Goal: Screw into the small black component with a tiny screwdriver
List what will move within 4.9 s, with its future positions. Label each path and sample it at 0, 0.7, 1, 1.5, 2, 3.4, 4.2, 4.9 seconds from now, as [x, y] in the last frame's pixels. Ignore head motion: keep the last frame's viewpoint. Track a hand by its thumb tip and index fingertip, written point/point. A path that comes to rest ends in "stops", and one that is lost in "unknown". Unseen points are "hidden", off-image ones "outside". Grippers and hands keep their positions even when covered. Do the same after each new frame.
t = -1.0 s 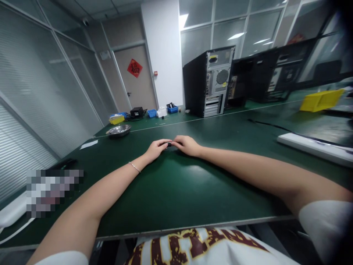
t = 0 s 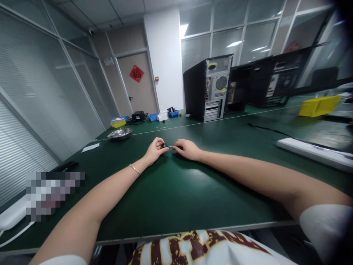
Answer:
small black component: [164, 146] [165, 147] [166, 148] [166, 149] [167, 149] [170, 153] stops
left hand: [170, 149]/[165, 143] [170, 150]/[169, 146] [171, 150]/[171, 147] [171, 152]/[171, 147] [171, 151]/[171, 146] [170, 150]/[173, 152] [173, 153]/[171, 152] [168, 158]/[176, 150]
right hand: [173, 148]/[174, 150] [173, 148]/[173, 150] [173, 149]/[173, 151] [172, 149]/[172, 151] [172, 149]/[171, 151] [173, 146]/[172, 149] [179, 154]/[173, 152] [175, 149]/[174, 146]

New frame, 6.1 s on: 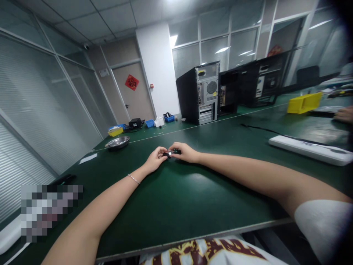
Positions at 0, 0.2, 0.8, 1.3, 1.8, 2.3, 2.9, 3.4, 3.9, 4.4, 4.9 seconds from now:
left hand: [168, 157]/[167, 152] [169, 157]/[166, 153] [168, 154]/[168, 150] [168, 155]/[167, 149] [168, 157]/[170, 150] [169, 157]/[171, 151] [168, 155]/[168, 150] [166, 154]/[165, 150] [164, 151]/[166, 148] [166, 153]/[167, 148] [167, 154]/[167, 151]

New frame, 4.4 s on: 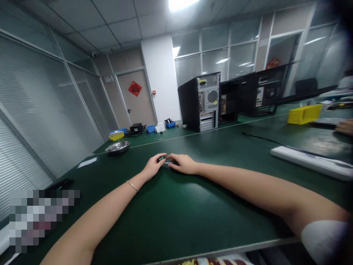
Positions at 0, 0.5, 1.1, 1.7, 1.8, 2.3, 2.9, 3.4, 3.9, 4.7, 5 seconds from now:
right hand: [169, 166]/[166, 160] [170, 159]/[168, 161] [171, 160]/[169, 161] [170, 160]/[168, 162] stops

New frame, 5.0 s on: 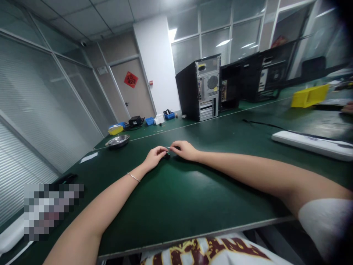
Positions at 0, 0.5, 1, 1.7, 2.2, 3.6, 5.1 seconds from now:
left hand: [167, 152]/[167, 151] [168, 154]/[170, 155] [173, 162]/[169, 155] [170, 157]/[169, 151] [170, 158]/[168, 150] [167, 155]/[167, 149] [167, 154]/[170, 150]

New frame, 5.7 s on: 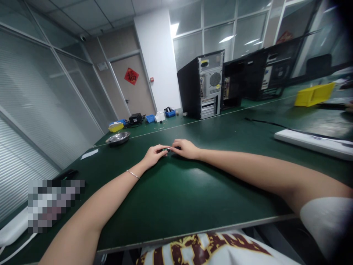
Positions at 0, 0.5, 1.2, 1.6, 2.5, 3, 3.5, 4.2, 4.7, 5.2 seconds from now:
left hand: [168, 152]/[171, 148] [169, 153]/[171, 148] [165, 148]/[161, 145] [164, 148]/[165, 143] [166, 148]/[169, 145] [167, 148]/[169, 145] [166, 148]/[168, 145] [164, 146]/[167, 145] [170, 152]/[174, 155] [173, 154]/[168, 153]

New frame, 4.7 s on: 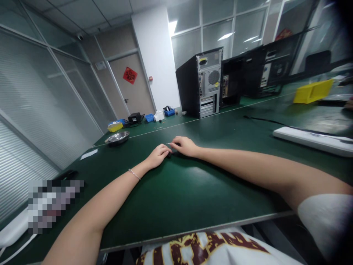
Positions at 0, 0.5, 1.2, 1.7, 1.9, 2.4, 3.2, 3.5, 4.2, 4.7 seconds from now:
small black component: [168, 152] [166, 152] [167, 152] [166, 148] [166, 148] [167, 150] [166, 147] stops
left hand: [169, 151]/[173, 154] [172, 154]/[167, 152] [172, 156]/[169, 151] [169, 153]/[166, 145] [170, 153]/[166, 146] [171, 155]/[168, 148] [167, 150]/[166, 144] [165, 151]/[165, 145] [165, 149]/[166, 144] [167, 149]/[168, 144]
right hand: [170, 145]/[172, 148] [172, 150]/[170, 150] [172, 154]/[171, 152] [170, 149]/[170, 145] [170, 150]/[169, 146] [170, 152]/[169, 149] [170, 152]/[162, 143] [170, 151]/[164, 143] [170, 149]/[168, 141] [171, 146]/[172, 148]

